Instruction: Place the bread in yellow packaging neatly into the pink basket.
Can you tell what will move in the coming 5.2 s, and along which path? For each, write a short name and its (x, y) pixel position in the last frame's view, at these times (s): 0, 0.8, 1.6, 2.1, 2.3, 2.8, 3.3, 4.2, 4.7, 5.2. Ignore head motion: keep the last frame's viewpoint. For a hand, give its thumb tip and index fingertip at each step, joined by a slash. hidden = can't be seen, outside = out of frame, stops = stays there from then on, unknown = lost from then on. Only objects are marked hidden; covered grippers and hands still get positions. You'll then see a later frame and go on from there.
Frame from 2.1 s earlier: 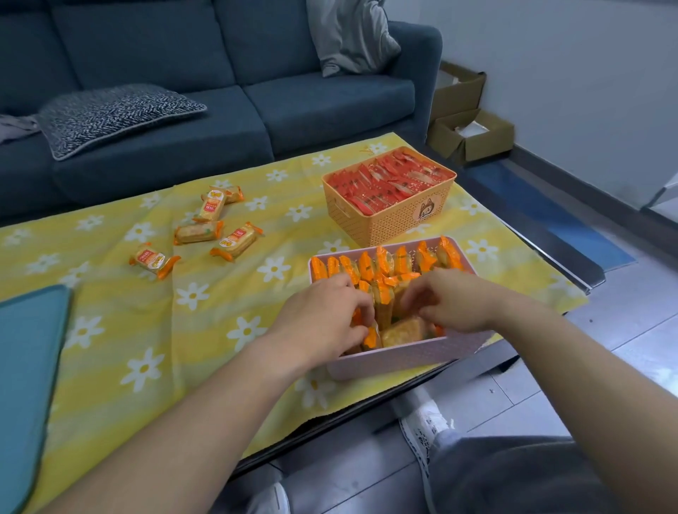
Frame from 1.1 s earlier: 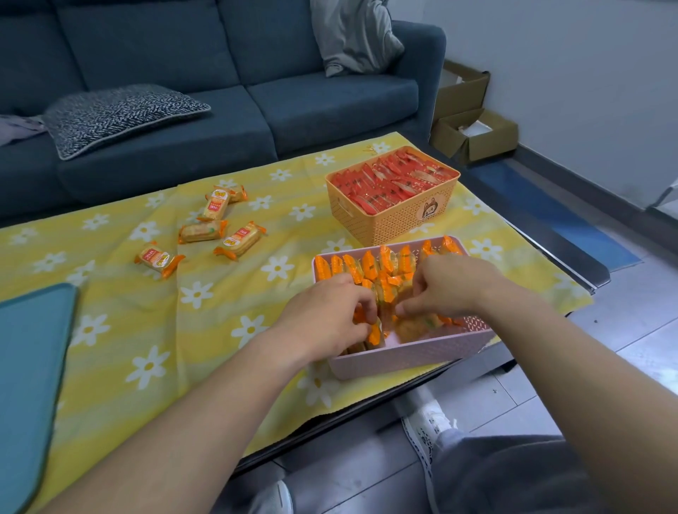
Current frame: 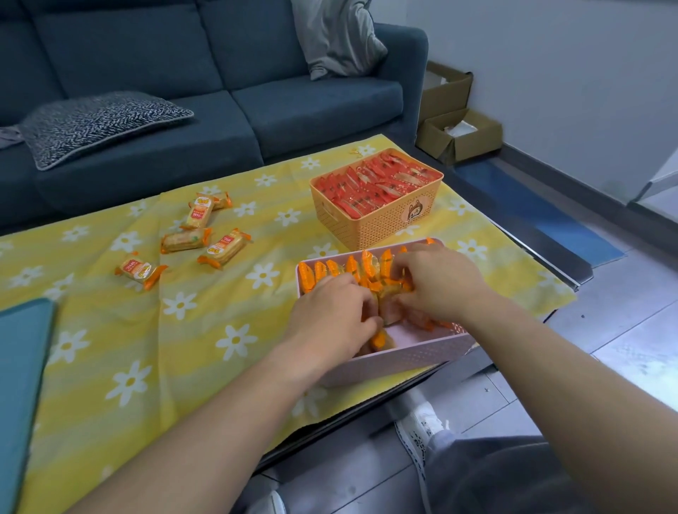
yellow-wrapped bread: (392, 304) (415, 305) (415, 302) (429, 307) (417, 304) (432, 309) (419, 322) hidden hidden hidden
bunch of yellow-wrapped breads: (190, 241) (190, 241) (190, 241) (190, 241) (190, 241) (190, 241) (190, 241) (190, 241) (180, 239) (197, 220)
left hand: (383, 315)/(373, 312) (384, 325)/(390, 275) (386, 325)/(392, 289) (389, 324)/(402, 281) (387, 323)/(399, 280) (383, 326)/(399, 281) (384, 327)/(399, 278) (220, 294)/(229, 281) (137, 273)/(159, 254) (207, 244)/(185, 229)
right hand: (400, 295)/(393, 277) (410, 284)/(408, 297) (418, 285)/(430, 276) (438, 272)/(436, 271) (404, 328)/(420, 303) (441, 288)/(454, 287) (447, 311)/(411, 330) (273, 280)/(253, 284) (222, 261)/(210, 244) (191, 207)/(199, 201)

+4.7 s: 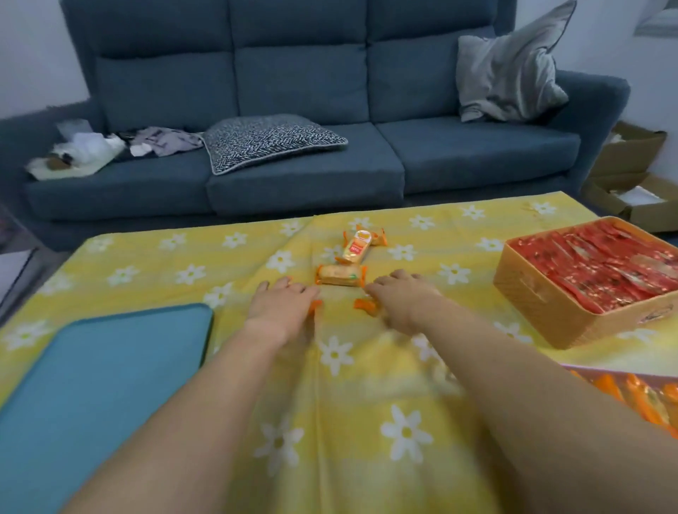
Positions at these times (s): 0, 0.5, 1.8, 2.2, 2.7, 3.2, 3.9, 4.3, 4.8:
bunch of yellow-wrapped breads: (343, 274) (355, 255) outside outside outside hidden hidden hidden hidden
left hand: (297, 303)/(318, 285) (364, 285)/(342, 262) outside outside outside outside outside outside outside
right hand: (383, 311)/(369, 287) (353, 240)/(358, 234) outside outside outside outside outside outside outside

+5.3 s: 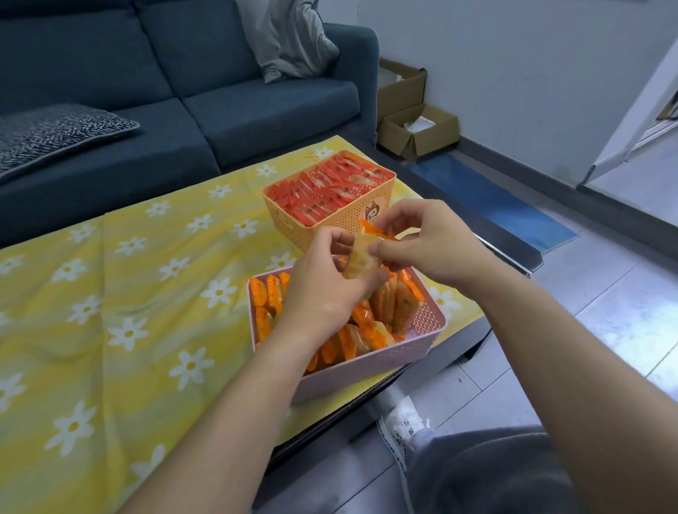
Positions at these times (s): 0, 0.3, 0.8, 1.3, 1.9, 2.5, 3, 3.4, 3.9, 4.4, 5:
yellow-wrapped bread: (405, 305) (405, 305) (405, 305) (405, 305) (405, 305) (410, 301) (408, 323) (399, 326) (401, 323) (404, 317) hidden
yellow-wrapped bread: (363, 254) (348, 249) (385, 277) (390, 289) (387, 300) (389, 296) hidden hidden hidden hidden hidden
yellow-wrapped bread: hidden hidden hidden (296, 296) (296, 296) (305, 293) (313, 291) (394, 263) (424, 270) (433, 264) (413, 306)
left hand: (390, 266)/(357, 239) (357, 242)/(324, 195) (368, 284)/(370, 258) (390, 293)/(395, 260) (381, 281)/(382, 281) (373, 268)/(382, 272) (330, 309)/(310, 269) (412, 283)/(383, 223) (395, 320)/(413, 303) (381, 292)/(395, 283) (399, 292)/(390, 283)
right hand: (368, 241)/(370, 232) (379, 270)/(388, 266) (395, 272)/(404, 256) (412, 284)/(391, 278) (415, 283)/(409, 270) (418, 271)/(423, 271) (416, 290)/(390, 302) (389, 260)/(380, 247) (443, 272)/(419, 265) (474, 239)/(444, 255) (415, 293)/(404, 281)

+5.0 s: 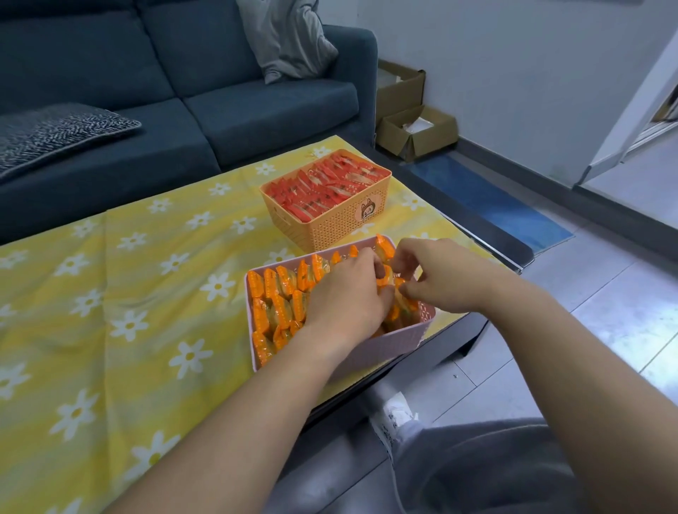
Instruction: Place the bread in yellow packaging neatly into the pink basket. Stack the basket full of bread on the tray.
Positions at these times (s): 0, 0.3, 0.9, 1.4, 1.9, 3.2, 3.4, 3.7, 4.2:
pink plastic basket: (339, 314) (339, 314) (339, 314) (326, 315) (57, 364) outside outside stops
yellow-wrapped bread: (404, 298) (407, 312) hidden hidden hidden hidden hidden hidden hidden
left hand: (390, 284)/(382, 275) (394, 307)/(391, 309) (366, 304)/(352, 267) (269, 306)/(267, 326) outside outside outside (19, 319)/(1, 297) (267, 232)/(239, 225)
right hand: (405, 285)/(395, 274) (411, 287)/(413, 300) (366, 306)/(359, 277) (378, 266)/(387, 281) (81, 314)/(107, 312) outside outside/(10, 301) (166, 251)/(197, 222) (362, 195)/(378, 183)

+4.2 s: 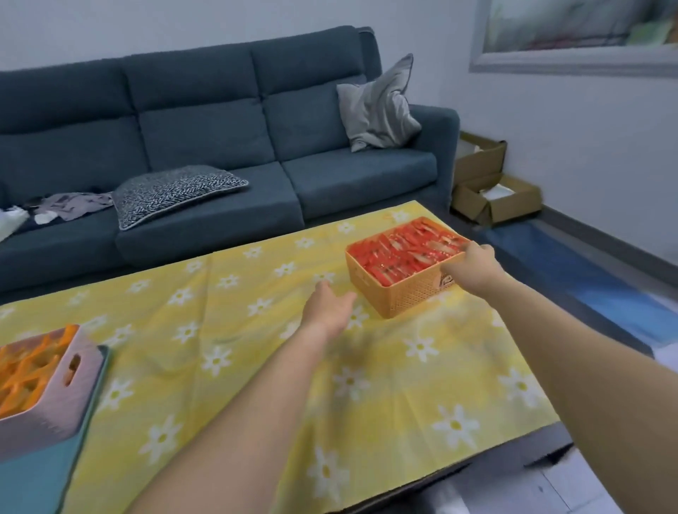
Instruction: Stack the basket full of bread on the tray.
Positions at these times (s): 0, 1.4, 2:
orange basket of red snack packets: (408, 265) (195, 331) (15, 484)
left hand: (352, 291)/(327, 281) outside outside
right hand: (448, 265)/(463, 255) (212, 308)/(220, 314) outside

